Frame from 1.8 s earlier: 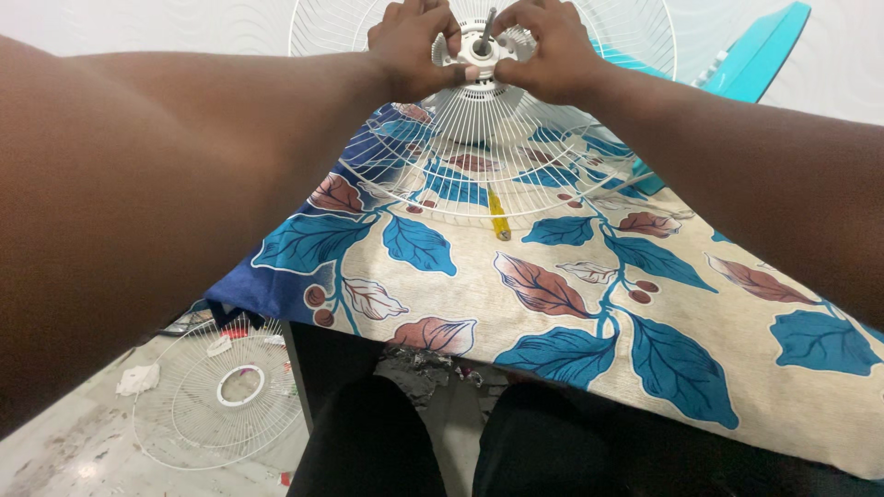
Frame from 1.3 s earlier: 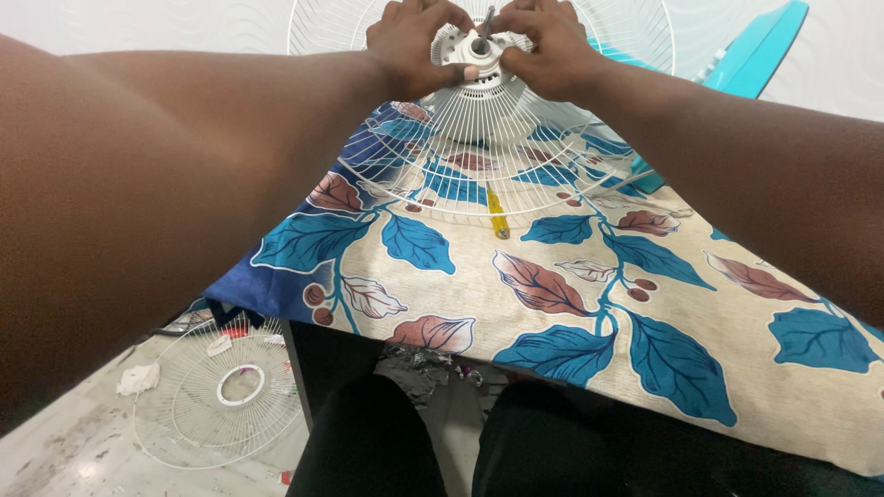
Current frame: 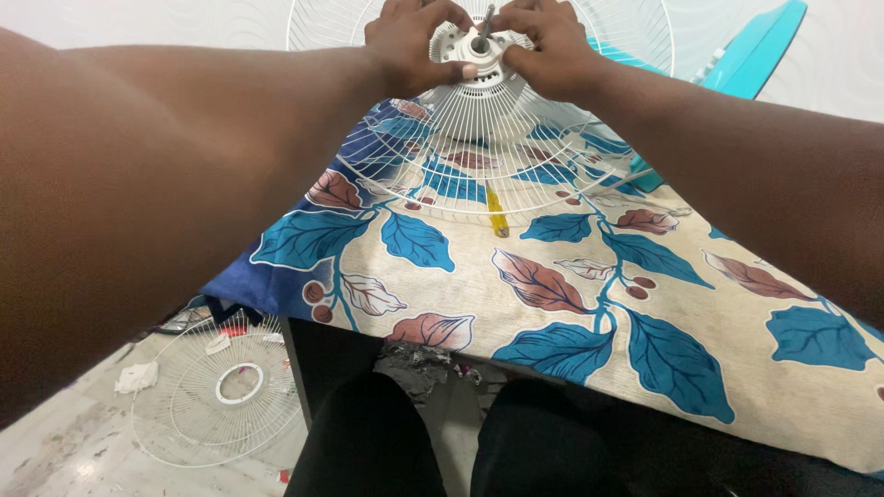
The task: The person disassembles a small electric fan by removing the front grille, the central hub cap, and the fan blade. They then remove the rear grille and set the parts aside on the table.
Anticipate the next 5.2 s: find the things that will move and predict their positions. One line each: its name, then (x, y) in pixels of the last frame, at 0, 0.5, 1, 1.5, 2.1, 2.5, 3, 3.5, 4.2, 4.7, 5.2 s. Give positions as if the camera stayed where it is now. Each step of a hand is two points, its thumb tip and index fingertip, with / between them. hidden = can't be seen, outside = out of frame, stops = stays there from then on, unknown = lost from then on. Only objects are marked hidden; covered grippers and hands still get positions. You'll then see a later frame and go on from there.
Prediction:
left hand: (471, 81)/(463, 29) (471, 81)/(454, 32) (471, 79)/(447, 46) (470, 81)/(457, 31) (474, 84)/(454, 37) (473, 83)/(452, 38) (473, 82)/(460, 29) (471, 82)/(447, 47) (474, 83)/(449, 48) (473, 83)/(457, 35) (475, 83)/(464, 17)
right hand: (508, 60)/(493, 33) (506, 57)/(503, 32) (500, 79)/(499, 31) (507, 56)/(504, 33) (505, 75)/(502, 38) (506, 63)/(503, 34) (505, 72)/(497, 34) (509, 69)/(504, 34) (511, 66)/(506, 30) (511, 59)/(501, 31) (512, 53)/(503, 24)

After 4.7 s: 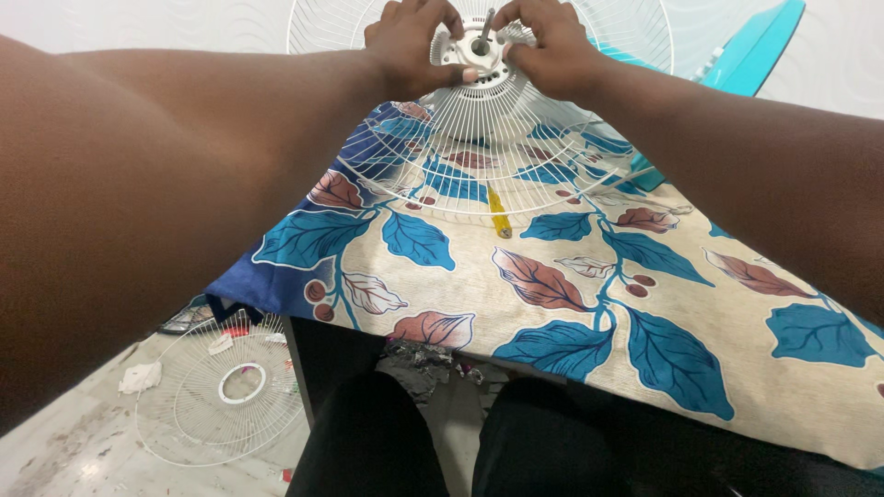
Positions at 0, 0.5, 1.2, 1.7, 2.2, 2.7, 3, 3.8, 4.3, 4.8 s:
left hand: (471, 84)/(456, 37) (474, 85)/(462, 19) (472, 87)/(453, 21) (469, 85)/(454, 12) (469, 84)/(461, 23) (470, 84)/(460, 25) (472, 84)/(448, 44) (470, 85)/(455, 30) (469, 81)/(460, 29) (468, 72)/(466, 25)
right hand: (509, 60)/(499, 32) (510, 54)/(501, 25) (500, 76)/(503, 22) (508, 67)/(504, 17) (501, 62)/(501, 13) (509, 67)/(503, 18) (507, 67)/(500, 23) (507, 71)/(500, 28) (498, 76)/(497, 38) (503, 72)/(500, 42)

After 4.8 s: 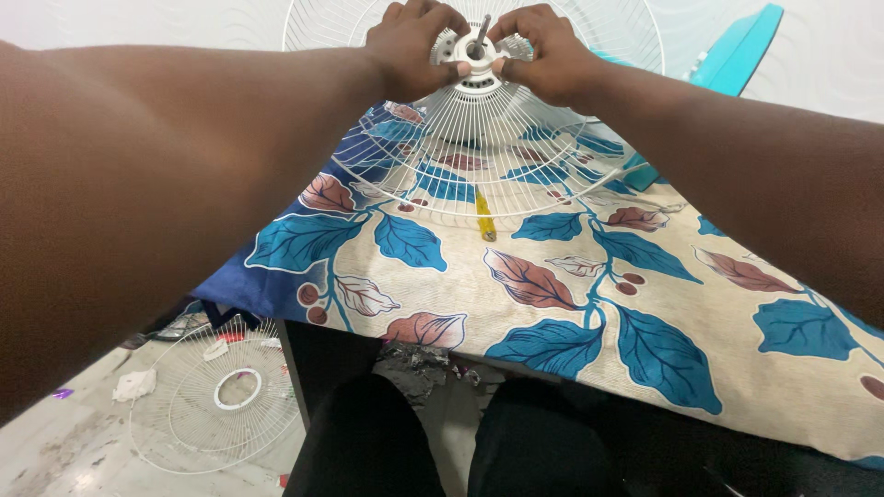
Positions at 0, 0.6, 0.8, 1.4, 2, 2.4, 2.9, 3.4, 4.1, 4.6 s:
left hand: (463, 75)/(460, 29) (465, 79)/(454, 41) (463, 73)/(455, 42) (467, 85)/(464, 32) (460, 68)/(447, 50) (460, 71)/(453, 39) (465, 87)/(446, 49) (462, 78)/(459, 27) (467, 85)/(448, 47) (464, 81)/(454, 32)
right hand: (497, 75)/(495, 45) (498, 81)/(498, 44) (497, 82)/(502, 47) (502, 61)/(502, 47) (488, 85)/(497, 38) (494, 75)/(498, 41) (498, 59)/(498, 36) stops

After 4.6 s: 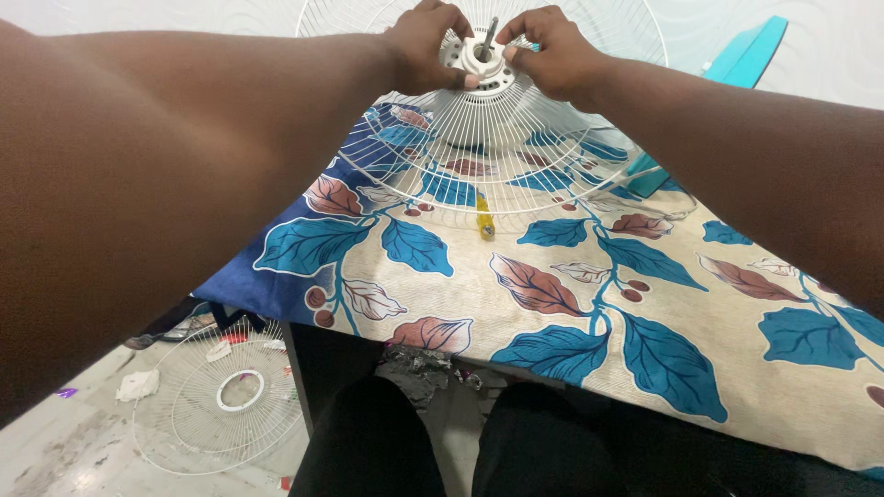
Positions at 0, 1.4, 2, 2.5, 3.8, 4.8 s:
white plastic locking nut: (482, 55) (485, 57) (487, 64) (499, 56) (512, 94) (679, 117)
left hand: (469, 88)/(460, 40) (473, 79)/(458, 42) (471, 58)/(461, 56) (478, 45)/(475, 57) (497, 71)/(487, 71) (650, 84)/(636, 88)
right hand: (505, 64)/(502, 47) (501, 77)/(501, 48) (501, 100)/(506, 52) (496, 99)/(510, 48) (507, 123)/(518, 82) (680, 100)/(671, 94)

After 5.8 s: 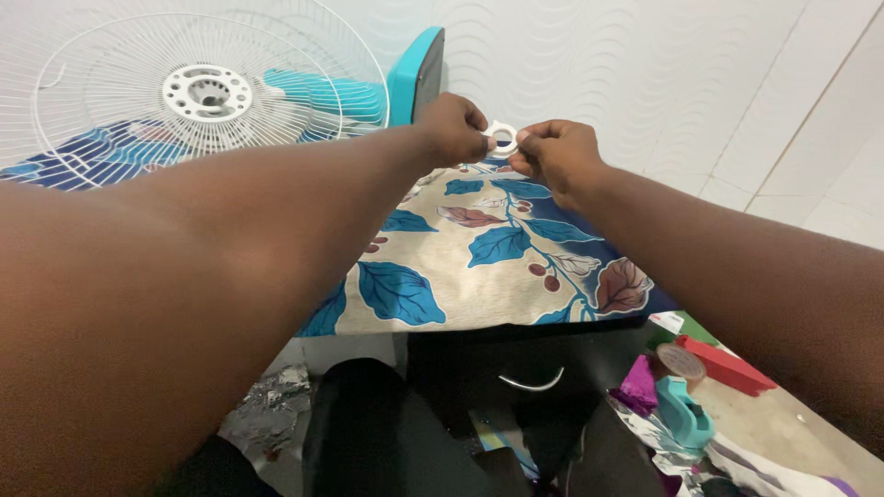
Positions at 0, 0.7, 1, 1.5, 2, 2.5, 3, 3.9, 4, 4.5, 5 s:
white plastic locking nut: (501, 138) (546, 160) (555, 164) (571, 171) (574, 175) stops
left hand: (495, 144)/(481, 134) (535, 176)/(525, 162) (544, 176)/(538, 165) (556, 178)/(555, 178) (525, 164)/(531, 149) (444, 100)/(453, 89) (260, 101)/(267, 90) outside/(3, 132) outside/(13, 133) outside outside/(23, 142)
right hand: (521, 135)/(519, 138) (561, 160)/(560, 162) (572, 163)/(570, 167) (591, 164)/(587, 174) (572, 145)/(573, 151) (465, 118)/(466, 133) (374, 108)/(378, 134) (365, 134)/(350, 147) (365, 133)/(351, 146) (360, 142)/(344, 152) (383, 128)/(367, 146)

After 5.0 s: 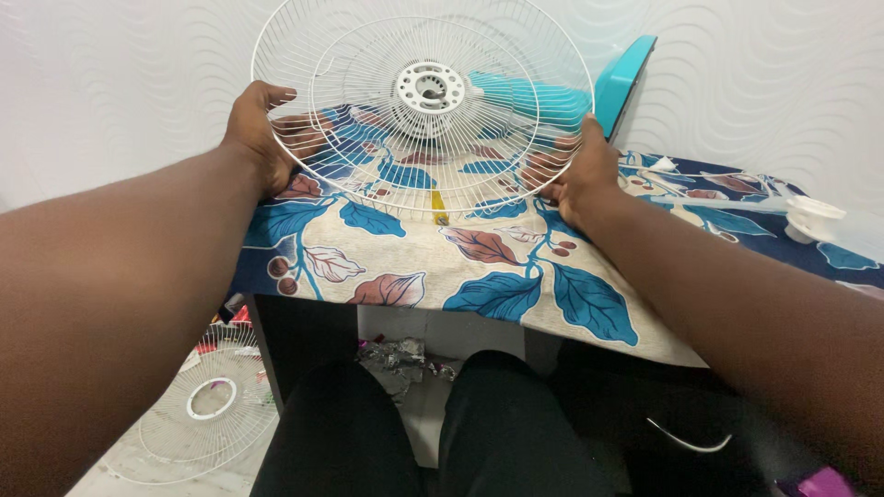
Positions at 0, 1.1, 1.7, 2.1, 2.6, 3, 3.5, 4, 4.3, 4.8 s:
white wire fan grille with perforated hub: (430, 87) (434, 85) (429, 88) (433, 92) (433, 95) (430, 96) (431, 99) (438, 102) (434, 99) (438, 66)
left hand: (285, 90)/(304, 108) (288, 87)/(303, 93) (280, 76)/(301, 89) (270, 67)/(303, 92) (265, 71)/(301, 94) (259, 68)/(296, 93) (268, 79)/(293, 96) (266, 104)/(300, 71) (312, 100)/(291, 79) (270, 24)/(247, 12)
right hand: (586, 122)/(560, 139) (443, 91)/(446, 81) (447, 99)/(448, 86) (443, 96)/(448, 88) (474, 93)/(479, 85) (565, 81)/(566, 78) (584, 107)/(581, 99) (557, 138)/(552, 126) (542, 137)/(554, 124) (562, 89)/(567, 84)

